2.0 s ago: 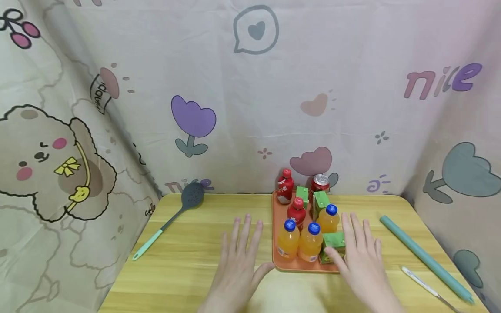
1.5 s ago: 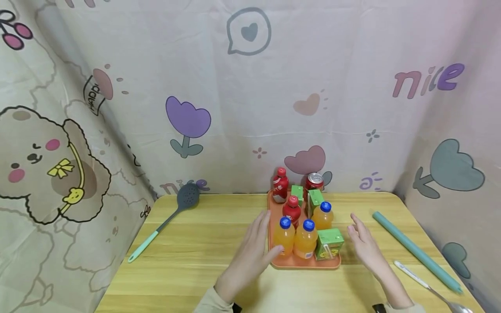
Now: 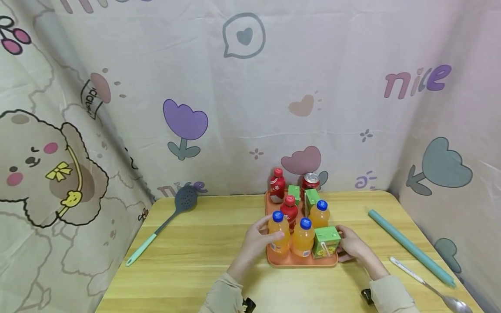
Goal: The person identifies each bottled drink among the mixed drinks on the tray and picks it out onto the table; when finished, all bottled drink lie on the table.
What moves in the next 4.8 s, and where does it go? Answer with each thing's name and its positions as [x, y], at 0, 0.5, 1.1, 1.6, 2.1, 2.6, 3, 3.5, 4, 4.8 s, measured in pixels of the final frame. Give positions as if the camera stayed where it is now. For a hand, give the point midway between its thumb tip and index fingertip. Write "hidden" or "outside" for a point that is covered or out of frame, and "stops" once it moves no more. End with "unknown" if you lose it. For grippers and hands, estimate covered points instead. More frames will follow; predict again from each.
orange juice bottle with blue cap: [279, 233] [262, 218] [238, 206] [222, 197] [217, 194] [215, 192] stops
left hand: [275, 225] [255, 209] [228, 197] [212, 189] [207, 186] [205, 184] [204, 183] [202, 179] [244, 181] [284, 211]

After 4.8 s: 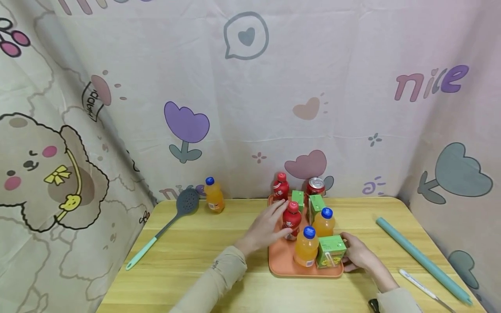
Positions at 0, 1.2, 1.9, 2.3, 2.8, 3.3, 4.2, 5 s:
red bottle with red cap: [291, 221] [289, 222] [283, 216] [271, 208] [252, 198] [240, 195] [234, 194] [233, 194]
left hand: [286, 217] [288, 216] [277, 208] [261, 198] [242, 189] [230, 189] stops

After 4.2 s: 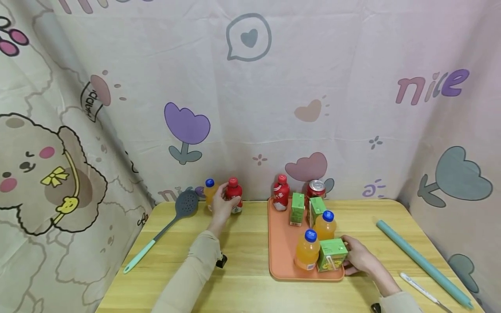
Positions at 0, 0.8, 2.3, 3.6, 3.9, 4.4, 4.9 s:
orange juice bottle with blue cap: [307, 250] [307, 250] [307, 250] [306, 249] [303, 241] [284, 222] [265, 206]
left hand: [228, 191] [228, 191] [301, 235] [305, 241] [298, 229] [274, 206] [254, 193]

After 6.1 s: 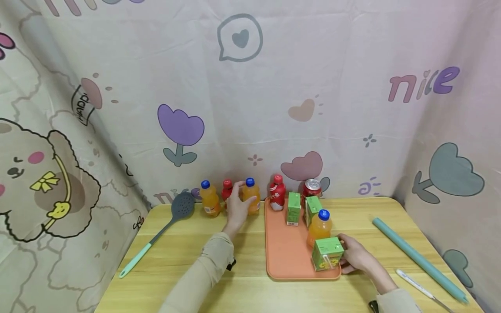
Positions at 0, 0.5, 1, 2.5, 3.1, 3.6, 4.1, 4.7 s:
orange juice bottle with blue cap: [319, 229] [319, 229] [319, 229] [319, 229] [320, 228] [312, 228] [304, 225] [288, 225]
left hand: [247, 190] [246, 191] [244, 191] [316, 224] [320, 224] [310, 220] [299, 217] [279, 213]

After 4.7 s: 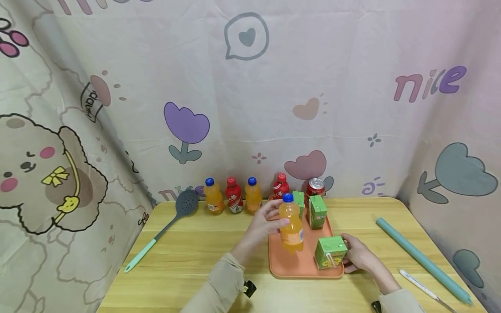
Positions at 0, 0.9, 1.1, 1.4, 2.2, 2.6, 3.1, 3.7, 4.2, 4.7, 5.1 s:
orange juice bottle with blue cap: [291, 223] [248, 214] [237, 214] [227, 214] [216, 213] stops
left hand: [283, 211] [237, 204] [227, 205] [217, 206] [204, 206] [202, 207] [202, 208] [243, 187] [274, 188] [276, 186] [278, 185]

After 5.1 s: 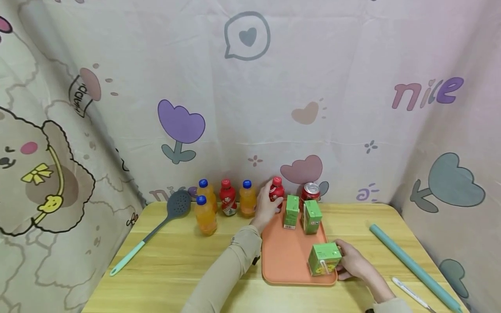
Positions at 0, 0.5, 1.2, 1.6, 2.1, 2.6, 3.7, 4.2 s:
red bottle with red cap: [276, 194] [276, 196] [275, 200] [275, 202] [274, 209] [265, 213] [235, 213] [233, 217]
left hand: [273, 189] [275, 192] [274, 197] [272, 196] [270, 201] [258, 201] [230, 209] [227, 213]

